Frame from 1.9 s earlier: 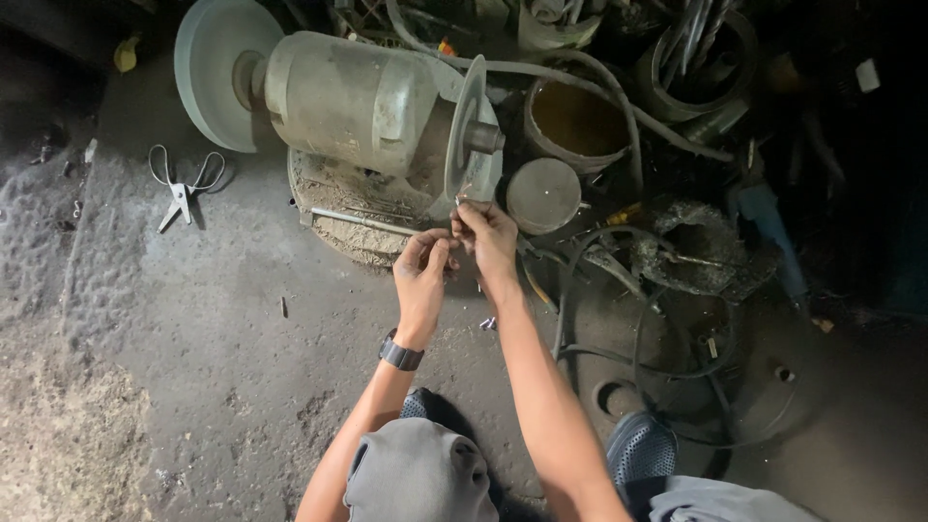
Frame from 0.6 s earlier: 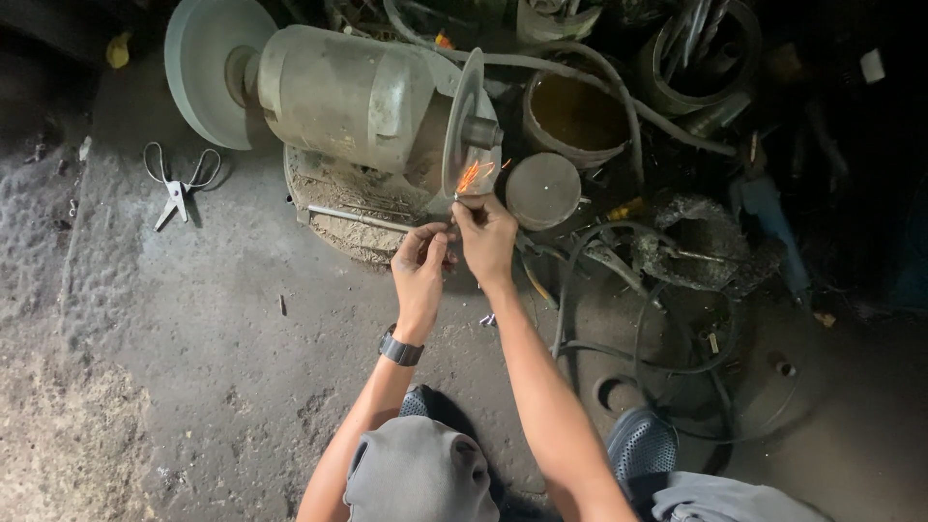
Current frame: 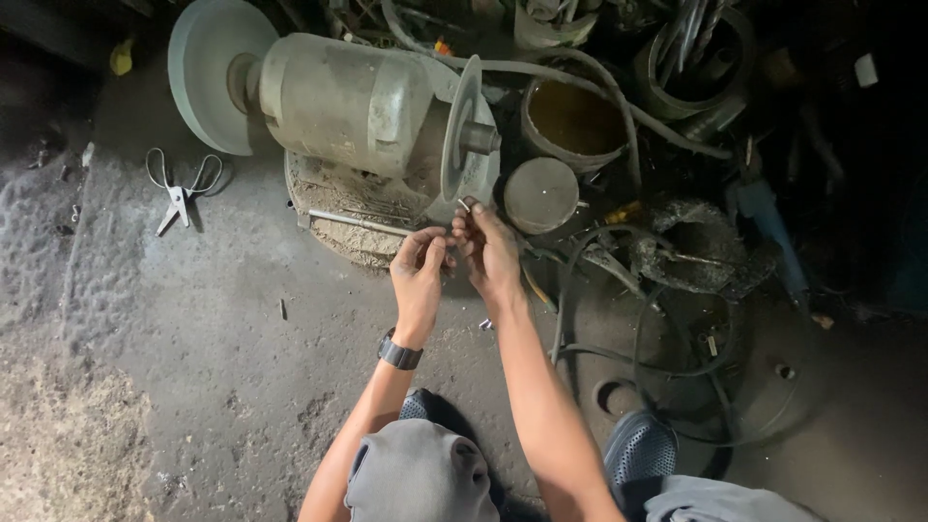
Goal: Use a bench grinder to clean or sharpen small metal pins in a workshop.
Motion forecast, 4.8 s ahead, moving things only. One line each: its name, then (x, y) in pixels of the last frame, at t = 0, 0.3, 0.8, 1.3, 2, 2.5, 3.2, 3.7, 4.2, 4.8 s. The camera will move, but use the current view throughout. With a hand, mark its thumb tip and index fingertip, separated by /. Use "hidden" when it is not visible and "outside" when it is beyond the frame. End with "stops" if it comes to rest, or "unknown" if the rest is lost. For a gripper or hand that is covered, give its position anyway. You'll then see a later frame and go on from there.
small metal pin: (464, 204) (456, 204) (475, 200) (458, 204) (472, 207) (461, 198) (477, 260) (490, 274) hidden hidden
small metal pin: hidden hidden hidden hidden hidden hidden hidden hidden (472, 272) (479, 208)
left hand: (441, 239)/(445, 231) (440, 239)/(445, 232) (438, 238)/(443, 231) (439, 239)/(445, 233) (439, 241)/(444, 232) (442, 240)/(446, 231) (461, 267)/(464, 265) (489, 329)/(491, 314) (468, 278)/(466, 271) (466, 255)/(467, 245)
right hand: (480, 208)/(468, 205) (463, 207)/(459, 207) (480, 210)/(482, 201) (470, 208)/(463, 207) (484, 208)/(478, 205) (469, 196)/(470, 191) (478, 250)/(479, 255) (493, 252)/(494, 250) (480, 264)/(471, 271) (488, 218)/(486, 211)

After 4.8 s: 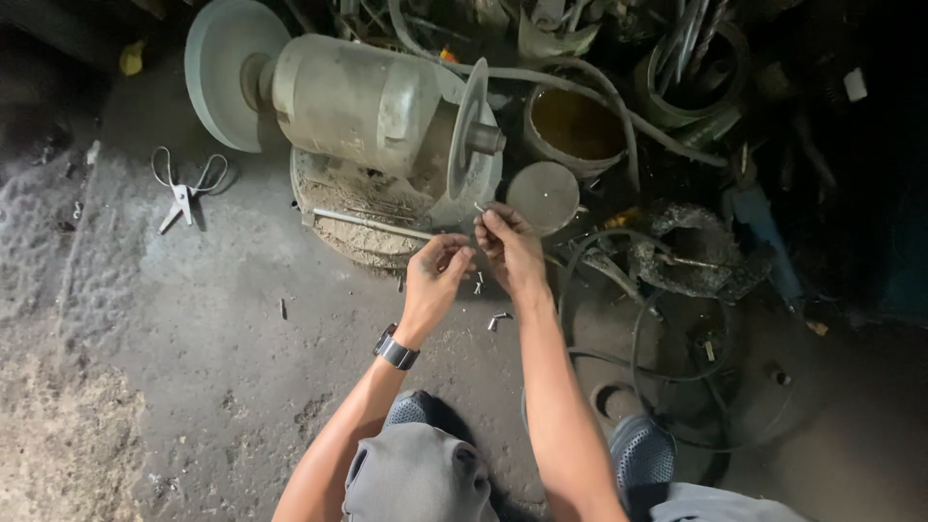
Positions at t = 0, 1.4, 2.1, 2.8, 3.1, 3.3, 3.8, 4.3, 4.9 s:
left hand: (466, 251)/(467, 242) (447, 243)/(452, 237) stops
right hand: (487, 217)/(485, 210) (487, 214)/(482, 216) (464, 214)/(465, 215) (480, 213)/(473, 210) (467, 212)/(464, 211) (464, 212)/(463, 213) (486, 215)/(476, 212) (466, 214)/(465, 212) (488, 217)/(481, 216)

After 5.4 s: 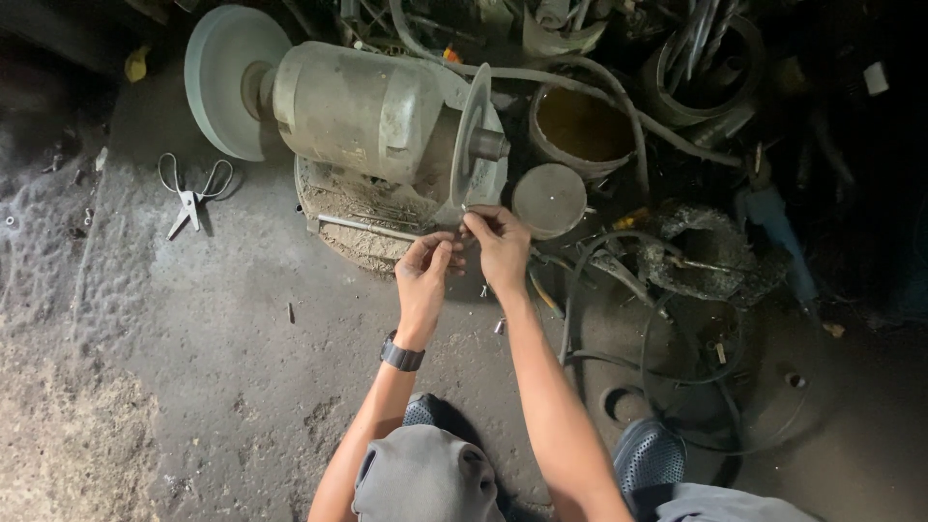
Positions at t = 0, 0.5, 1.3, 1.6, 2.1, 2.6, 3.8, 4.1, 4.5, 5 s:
small metal pin: (465, 209) (466, 202) (488, 279) hidden hidden hidden hidden hidden hidden hidden
small metal pin: hidden hidden hidden hidden (471, 255) (498, 226) (473, 214) (485, 219) (471, 214) (481, 223)
left hand: (446, 242)/(452, 235) (452, 240)/(458, 235) (491, 343)/(488, 319) (487, 335)/(487, 317) (460, 259)/(464, 257) (467, 250)/(474, 251) (455, 261)/(463, 257) stops
right hand: (471, 215)/(470, 213) (472, 202)/(481, 193) (489, 261)/(491, 262) (502, 259)/(500, 261) (484, 260)/(473, 256) (505, 231)/(505, 225) (474, 223)/(479, 220) (502, 222)/(493, 218) (479, 220)/(475, 217) (481, 225)/(486, 219)

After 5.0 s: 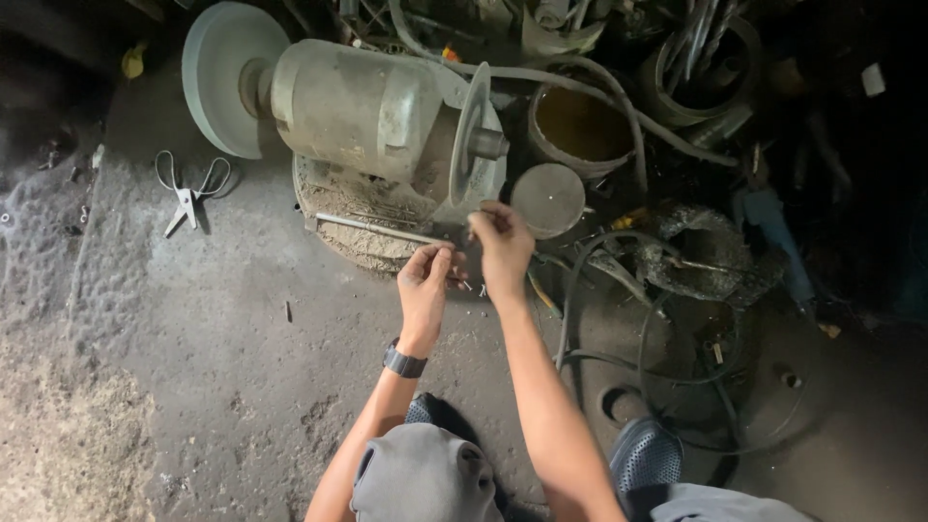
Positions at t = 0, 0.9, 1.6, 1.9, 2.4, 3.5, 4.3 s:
small metal pin: (473, 215) (463, 210) (465, 209) (463, 209) (473, 210) (468, 204) (469, 281)
small metal pin: (504, 317) (504, 317) (504, 317) (504, 317) (504, 317) (504, 317) (462, 314)
left hand: (445, 250)/(453, 247) (444, 248)/(452, 247) (446, 247)/(453, 245) (446, 248)/(454, 245) (444, 243)/(451, 240) (445, 244)/(453, 240) (472, 313)/(474, 303)
right hand: (473, 216)/(478, 211) (463, 215)/(469, 213) (474, 213)/(468, 214) (463, 216)/(467, 214) (485, 216)/(478, 206) (475, 199)/(475, 195) (468, 280)/(473, 274)

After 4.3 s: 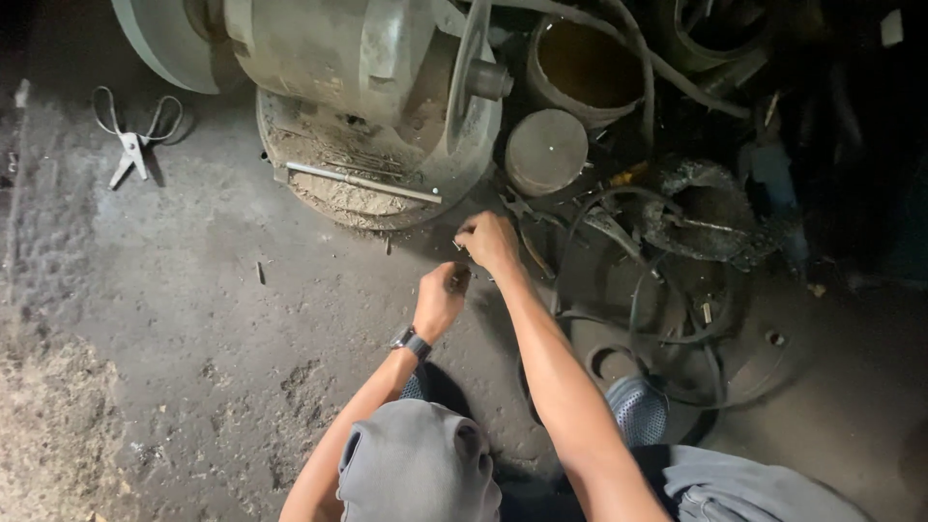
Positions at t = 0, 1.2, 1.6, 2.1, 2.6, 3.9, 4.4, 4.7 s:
small metal pin: (455, 278) (475, 185) (465, 163) (457, 158) (475, 161) (464, 161) (457, 161) (480, 160)
left hand: (463, 277)/(465, 266) (459, 211)/(452, 198) (439, 203)/(437, 188) (441, 207)/(443, 195) (440, 205)/(442, 195) (441, 200)/(446, 192) stops
right hand: (458, 242)/(462, 235) (486, 190)/(478, 186) (480, 168)/(474, 165) (462, 166)/(458, 165) (489, 164)/(480, 169) (477, 166)/(465, 169) (459, 170)/(462, 165) (489, 161)/(486, 163)

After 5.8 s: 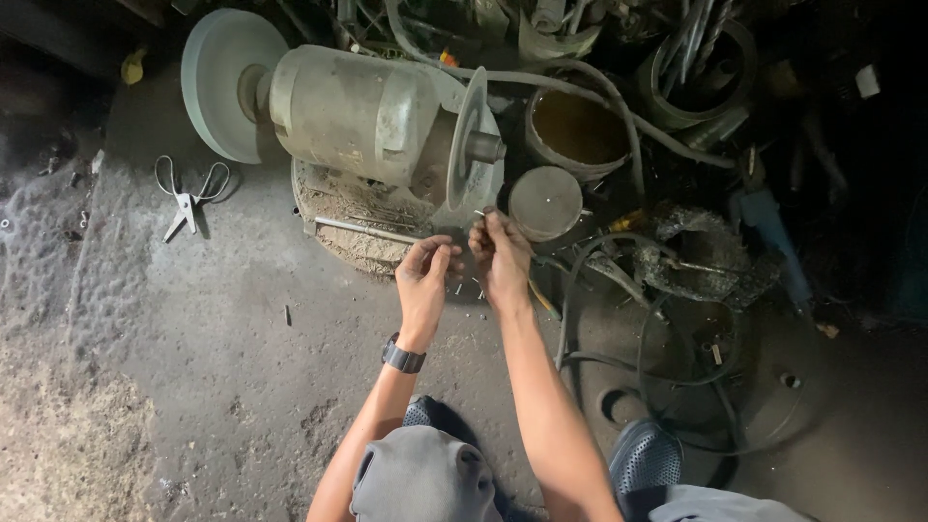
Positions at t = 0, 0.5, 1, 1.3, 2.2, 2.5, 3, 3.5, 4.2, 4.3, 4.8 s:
small metal pin: (478, 213) (462, 212) (464, 204) (466, 197) hidden hidden hidden hidden hidden hidden hidden
bunch of small metal pins: hidden hidden (479, 282) (479, 282) (479, 282) (479, 282) (461, 296) (464, 304) (452, 311) (455, 313) (521, 319)
left hand: (445, 247)/(451, 240) (445, 247)/(452, 240) (444, 248)/(449, 241) (445, 246)/(451, 238) (360, 195)/(358, 197) (458, 286)/(450, 282) (462, 301)/(457, 292) (451, 287)/(467, 289) (440, 294)/(454, 295) (438, 297)/(456, 299) (499, 283)/(542, 302)
right hand: (491, 216)/(487, 215) (466, 217)/(460, 221) (474, 205)/(479, 200) (470, 197)/(478, 190) (489, 267)/(493, 265) (473, 274)/(492, 263) (486, 283)/(492, 275) (476, 281)/(472, 269) (488, 304)/(491, 294) (495, 305)/(496, 303) (595, 298)/(560, 290)

